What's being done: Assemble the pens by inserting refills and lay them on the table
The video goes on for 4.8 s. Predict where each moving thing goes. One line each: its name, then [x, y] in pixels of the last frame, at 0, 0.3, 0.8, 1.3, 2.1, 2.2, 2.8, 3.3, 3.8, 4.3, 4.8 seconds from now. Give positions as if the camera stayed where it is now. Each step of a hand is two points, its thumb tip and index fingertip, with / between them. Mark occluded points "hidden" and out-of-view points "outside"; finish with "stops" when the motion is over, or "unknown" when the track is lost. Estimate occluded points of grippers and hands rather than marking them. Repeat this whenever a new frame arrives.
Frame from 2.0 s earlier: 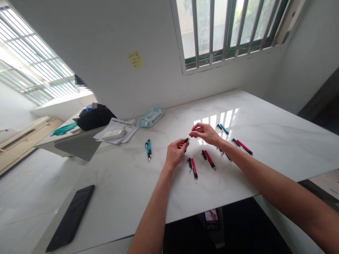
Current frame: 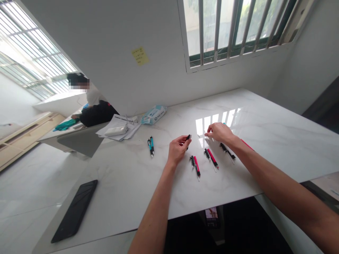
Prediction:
black and white pen: [188, 139] [188, 139] [188, 139] [189, 139] [185, 138] [185, 137] [185, 140] [186, 140] [187, 140] [188, 139] [202, 118]
thin pen refill: hidden hidden hidden [199, 120] [186, 127] [188, 128] [192, 132] [194, 133] [193, 134] [194, 133] [193, 130]
right hand: [207, 134]/[209, 133] [207, 137]/[209, 136] [208, 131]/[208, 132] [198, 124]/[197, 124] [198, 137]/[198, 135] [198, 136]/[198, 136] [199, 127]/[198, 126] [199, 126]/[200, 124] [197, 129]/[197, 126] [192, 141]/[190, 137] [203, 120]/[201, 117]

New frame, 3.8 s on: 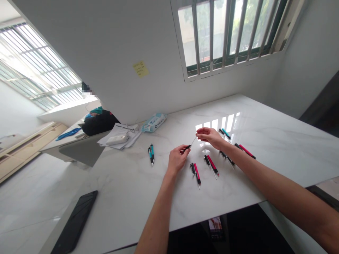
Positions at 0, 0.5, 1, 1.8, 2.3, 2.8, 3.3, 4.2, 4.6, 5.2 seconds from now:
black and white pen: [187, 147] [188, 146] [201, 126] [201, 134] [201, 135] [201, 135] [195, 144] [191, 147] stops
thin pen refill: [193, 140] [194, 140] [193, 138] [190, 141] [190, 142] [190, 142] [190, 147] hidden hidden hidden
right hand: [197, 136]/[197, 132] [192, 148]/[190, 144] [203, 127]/[201, 124] [201, 137]/[197, 137] [202, 138]/[197, 137] [201, 139]/[196, 138] [196, 146]/[193, 145] [194, 145]/[193, 144] [195, 143]/[197, 144] [195, 146]/[195, 145]

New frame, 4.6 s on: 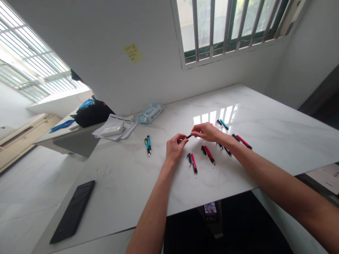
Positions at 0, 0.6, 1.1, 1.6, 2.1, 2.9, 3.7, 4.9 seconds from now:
black and white pen: [187, 138] [188, 138] [188, 138] [187, 138] [187, 139] [180, 141] [151, 143] hidden
left hand: [188, 139]/[187, 139] [189, 141]/[188, 139] [189, 140]/[187, 139] [189, 140]/[187, 139] [189, 141]/[188, 139] [178, 143]/[182, 141] [154, 144]/[155, 142] [158, 142]/[156, 136]
right hand: [191, 134]/[193, 135] [191, 137]/[192, 136] [192, 139]/[190, 137] [192, 139]/[190, 137] [190, 136]/[194, 141] [191, 137]/[192, 137] [197, 132]/[194, 131] [213, 129]/[205, 123]

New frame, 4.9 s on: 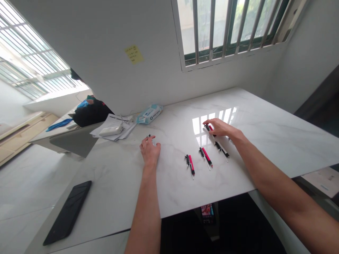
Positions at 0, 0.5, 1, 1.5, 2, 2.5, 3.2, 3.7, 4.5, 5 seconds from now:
black pen top with clip: [207, 128] [206, 128] [205, 123] [182, 140] [179, 138] [182, 140] stops
left hand: [157, 143]/[155, 137] [157, 142]/[155, 136] [163, 139]/[162, 134] [182, 138]/[180, 138] [181, 141]/[182, 137] [184, 141]/[183, 140] stops
right hand: [211, 131]/[203, 125] [211, 132]/[202, 125] [207, 128]/[200, 121] [184, 144]/[173, 136] [202, 124]/[200, 123] [191, 134]/[190, 131] [188, 140]/[187, 137] [188, 139]/[188, 137] [188, 140]/[186, 139] [188, 138]/[189, 140]

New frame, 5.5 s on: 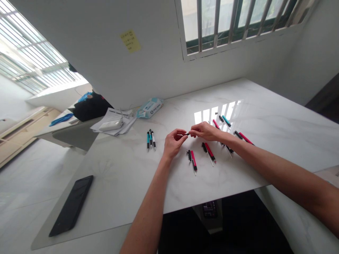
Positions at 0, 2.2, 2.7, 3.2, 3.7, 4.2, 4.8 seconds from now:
black pen top with clip: [185, 134] [177, 130] [176, 132] [177, 131] [176, 130] [179, 128] hidden
red pen barrel with black grip: [216, 125] [216, 125] [216, 125] [216, 125] [216, 125] [217, 125] [192, 136]
left hand: [189, 136]/[186, 134] [181, 131]/[179, 128] [180, 132]/[179, 129] [181, 131]/[179, 128] [182, 131]/[179, 128] [184, 130]/[181, 127] [191, 131]/[189, 129]
right hand: [189, 133]/[193, 138] [211, 210]/[196, 214] [206, 207]/[192, 205] unknown

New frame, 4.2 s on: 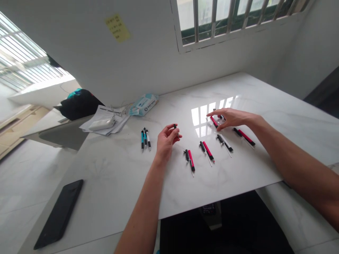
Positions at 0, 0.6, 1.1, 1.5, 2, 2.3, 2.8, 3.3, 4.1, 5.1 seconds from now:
black pen top with clip: [175, 127] hidden hidden hidden [171, 124] [175, 125] [177, 126] [183, 133] [174, 125] [171, 131]
red pen barrel with black grip: [215, 123] [189, 137] [190, 137] [189, 137] [177, 132] [179, 132] [181, 132] [187, 132] [177, 129] [174, 131]
thin pen refill: hidden hidden hidden hidden [212, 126] [212, 126] [212, 126] [212, 125] [211, 123] [196, 110]
left hand: [180, 129]/[177, 126] [187, 131]/[185, 128] [187, 131]/[187, 128] [185, 131]/[185, 128] [176, 127]/[174, 123] [180, 128]/[177, 124] [183, 129]/[179, 125] [189, 135]/[188, 131] [179, 129]/[176, 125] [179, 131]/[177, 128]
right hand: [217, 130]/[207, 116] [191, 145]/[179, 127] [191, 146]/[179, 128] [192, 146]/[180, 127] [212, 122]/[210, 119] [210, 125]/[209, 124] [210, 122]/[206, 123] [198, 130]/[194, 126] [207, 117]/[207, 118] [200, 115]/[199, 116]

